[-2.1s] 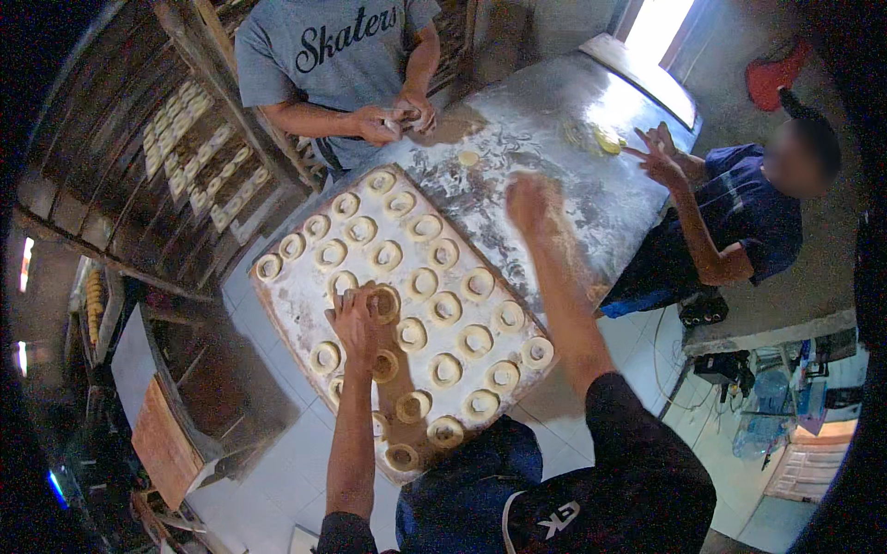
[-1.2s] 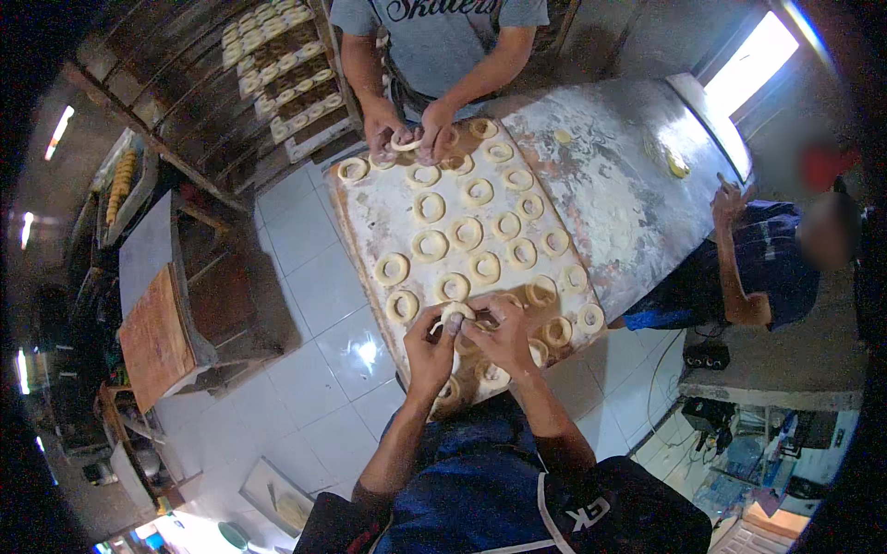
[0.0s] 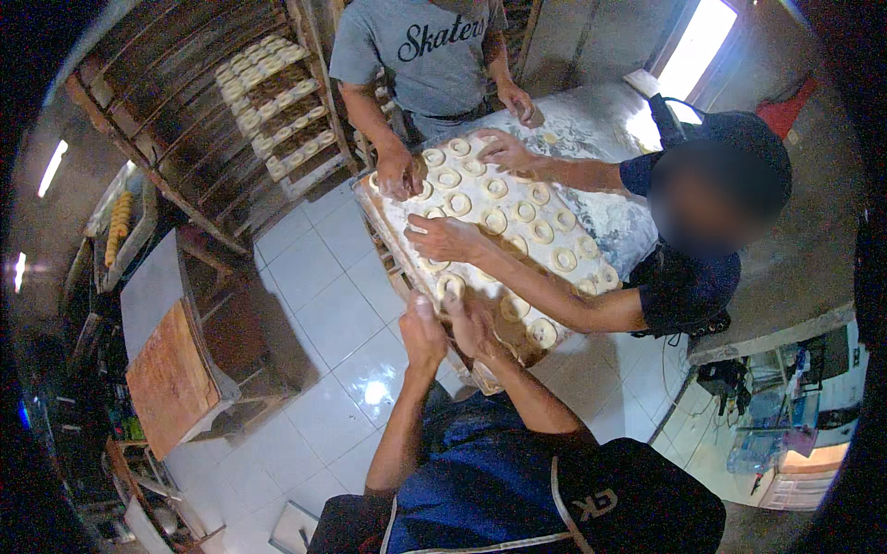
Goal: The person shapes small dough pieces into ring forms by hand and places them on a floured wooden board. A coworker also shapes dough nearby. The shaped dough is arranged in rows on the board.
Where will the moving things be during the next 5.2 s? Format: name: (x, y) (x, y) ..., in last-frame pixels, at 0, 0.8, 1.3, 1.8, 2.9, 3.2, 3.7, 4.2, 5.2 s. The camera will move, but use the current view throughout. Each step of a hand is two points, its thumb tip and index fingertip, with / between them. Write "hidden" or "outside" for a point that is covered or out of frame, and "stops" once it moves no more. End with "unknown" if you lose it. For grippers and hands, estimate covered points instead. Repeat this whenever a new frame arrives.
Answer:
pale dough piece: (445, 313) (437, 290) (399, 233) (402, 240) (407, 233) stops
pale dough piece: hidden hidden hidden (521, 185) (502, 236) (484, 261) (482, 281) (460, 283) (392, 200)
left hand: (426, 295)/(434, 304) (403, 276)/(423, 290) (378, 229)/(379, 235) (397, 234)/(391, 233) (500, 242)/(491, 241) (470, 264)/(465, 256) (458, 265)/(454, 265) (426, 270)/(444, 283) (370, 198)/(371, 209)
right hand: (444, 291)/(438, 303) (427, 274)/(430, 285) (410, 237)/(416, 232) (513, 193)/(514, 182) (505, 248)/(508, 233) (486, 281)/(480, 254) (481, 260)/(475, 282) (461, 268)/(459, 277) (404, 200)/(411, 185)

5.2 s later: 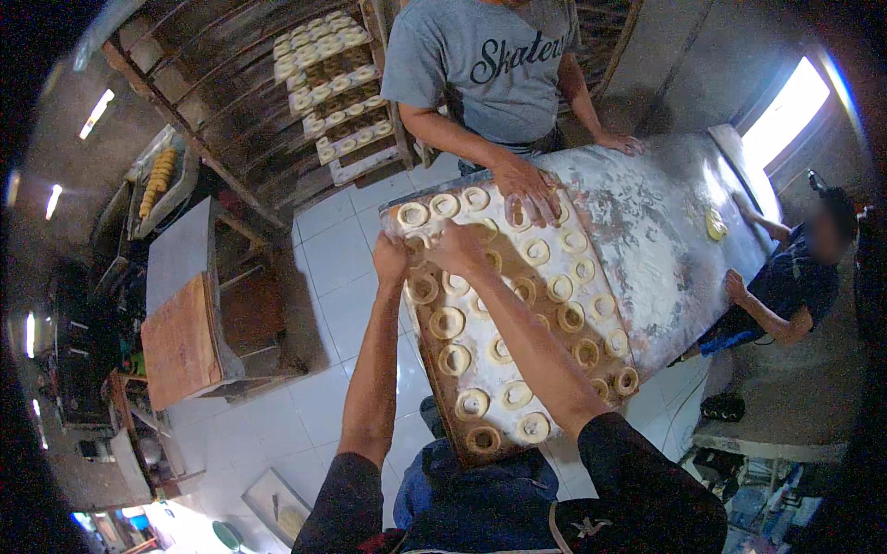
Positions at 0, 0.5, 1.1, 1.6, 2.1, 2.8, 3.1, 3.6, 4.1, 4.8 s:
pale dough piece: hidden hidden hidden hidden hidden (576, 397) (585, 402) (600, 409) (663, 323) (682, 317)
pale dough piece: hidden hidden hidden hidden hidden (612, 393) (606, 388) (645, 368) (661, 308) hidden
left hand: (397, 232)/(398, 242) (463, 292)/(454, 276) (460, 293)/(444, 277) (430, 315)/(417, 296) (395, 405)/(394, 398) (464, 415)/(460, 406) (581, 401)/(579, 387) (602, 410)/(595, 397) (668, 326)/(658, 317) (673, 327)/(659, 306)
right hand: (431, 246)/(444, 229) (514, 269)/(507, 258) (520, 340)/(511, 325) (557, 363)/(551, 350) (656, 351)/(660, 335) (626, 393)/(628, 382) (605, 397)/(616, 377) (648, 370)/(651, 359) (663, 310)/(667, 304) (692, 323)/(679, 304)

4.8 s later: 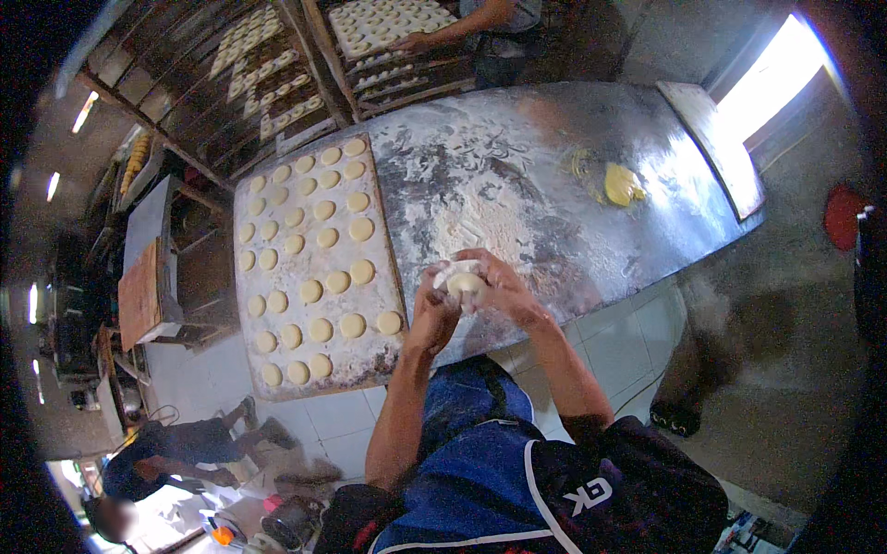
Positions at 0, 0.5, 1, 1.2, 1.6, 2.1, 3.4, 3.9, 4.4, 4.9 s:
pale dough piece: (463, 284) (431, 301) (401, 316) (393, 330) (395, 339) (398, 350) (393, 357) stops
pale dough piece: (352, 325) (352, 325) (352, 325) (352, 325) (352, 325) (352, 325) (467, 276) (461, 285) (434, 297) hidden
pale dough piece: (388, 323) (388, 323) (388, 323) (388, 323) (388, 323) (388, 323) (507, 279) hidden hidden hidden
left hand: (462, 297)/(448, 269) (442, 284)/(434, 288) (388, 309)/(393, 306) (358, 313)/(378, 321) (377, 330)/(384, 335) (377, 340)/(382, 343) (479, 275)/(469, 258) (468, 292)/(454, 271) (419, 288)/(424, 288) (409, 305)/(403, 302)
right hand: (474, 295)/(461, 267) (457, 267)/(460, 292) (404, 304)/(417, 312) (406, 317)/(404, 315) (386, 354)/(403, 345) (407, 365)/(416, 341) (517, 283)/(524, 273) (470, 293)/(470, 264) (444, 276)/(439, 293) (403, 304)/(409, 320)

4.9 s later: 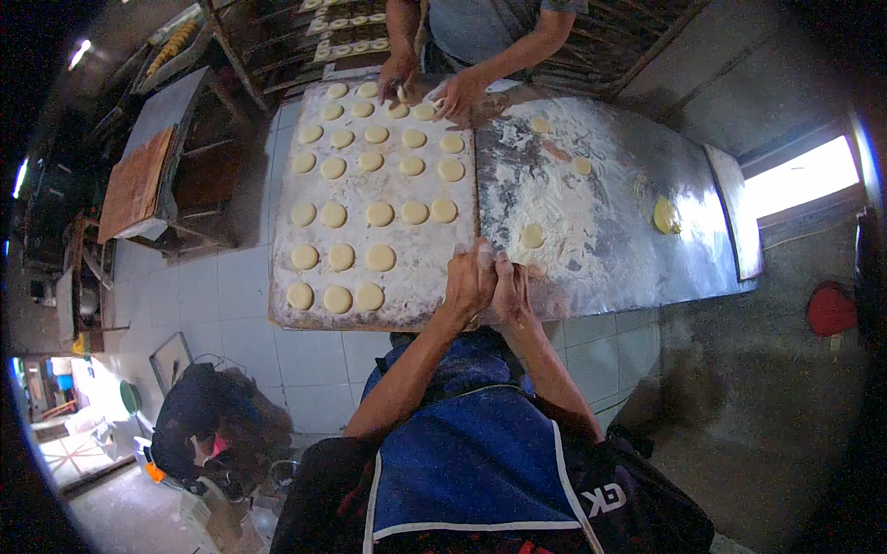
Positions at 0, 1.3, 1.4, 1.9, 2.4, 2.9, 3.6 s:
pale dough piece: (532, 235) (532, 235) (528, 237) (542, 232) (540, 239) (506, 246) (490, 245)
left hand: (499, 255)/(487, 251) (447, 254)/(439, 241) (449, 253)/(443, 244) (536, 235)/(531, 233) (532, 242)/(536, 233) (504, 249)/(497, 231) (482, 241)/(475, 238)
right hand: (497, 252)/(488, 270) (534, 239)/(527, 223) (535, 240)/(529, 226) (541, 245)/(546, 234) (536, 253)/(552, 220) (517, 241)/(509, 240) (508, 220)/(499, 222)

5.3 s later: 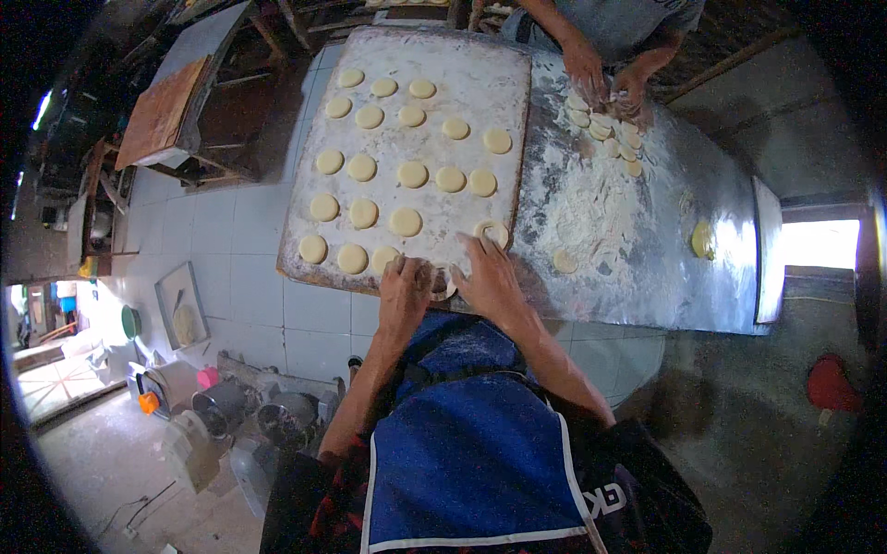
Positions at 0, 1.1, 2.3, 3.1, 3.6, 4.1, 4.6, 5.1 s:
pale dough piece: (385, 260) (560, 232) (574, 242) (535, 241) (500, 246) (450, 226) stops
pale dough piece: (405, 222) (600, 268) hidden hidden (564, 258) stops
pale dough piece: (352, 258) (352, 258) (352, 258) (352, 258) (352, 258) (352, 258) (373, 258) (397, 258)
pale dough piece: (363, 213) (363, 213) (363, 213) (363, 213) (363, 213) (363, 213) (363, 213) (425, 233)
left hand: (428, 275)/(424, 265) (551, 219)/(551, 207) (554, 246)/(561, 212) (500, 201)/(513, 216) (488, 212)/(496, 233) (421, 204)/(411, 205) (361, 243)/(348, 230) (412, 253)/(408, 234)
right hand: (456, 268)/(466, 240) (605, 267)/(617, 257) (586, 226)/(570, 219) (533, 234)/(535, 225) (505, 244)/(504, 245) (460, 237)/(475, 210) (393, 212)/(388, 190) (434, 240)/(435, 221)

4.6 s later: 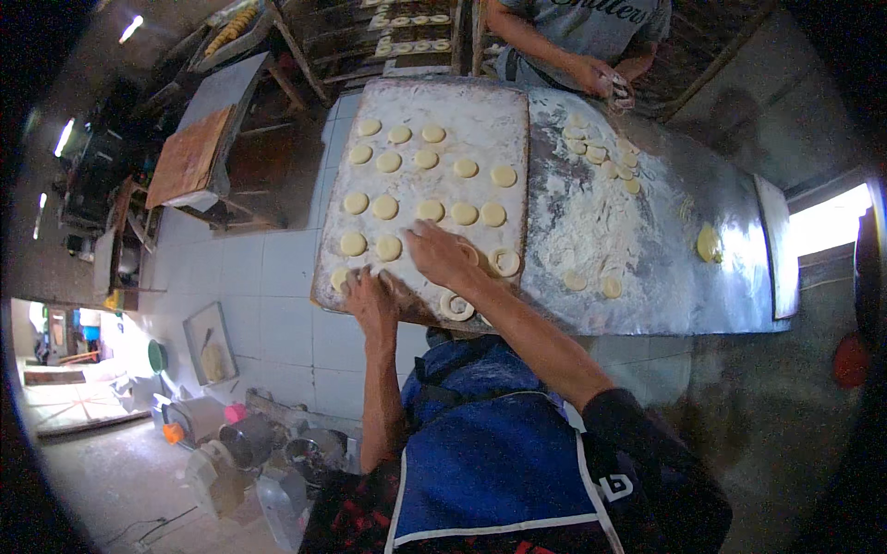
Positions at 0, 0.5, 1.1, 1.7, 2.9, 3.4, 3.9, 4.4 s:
pale dough piece: (400, 288) (421, 288) (571, 260) (570, 261) (550, 277) (528, 276) (422, 303) (408, 298)
pale dough piece: (388, 248) (445, 265) (600, 285) (612, 285) stops
left hand: (387, 279)/(375, 267) (434, 284)/(429, 268) (566, 259)/(561, 252) (556, 255)/(551, 247) (538, 248)/(536, 259) (502, 242)/(514, 261) (385, 285)/(395, 291) (397, 292)/(389, 287)
right hand: (415, 250)/(409, 231) (452, 272)/(453, 255) (588, 281)/(599, 271) (564, 270)/(583, 241) (561, 259)/(544, 279) (529, 277)/(532, 275) (418, 321)/(418, 297) (546, 300)/(552, 277)

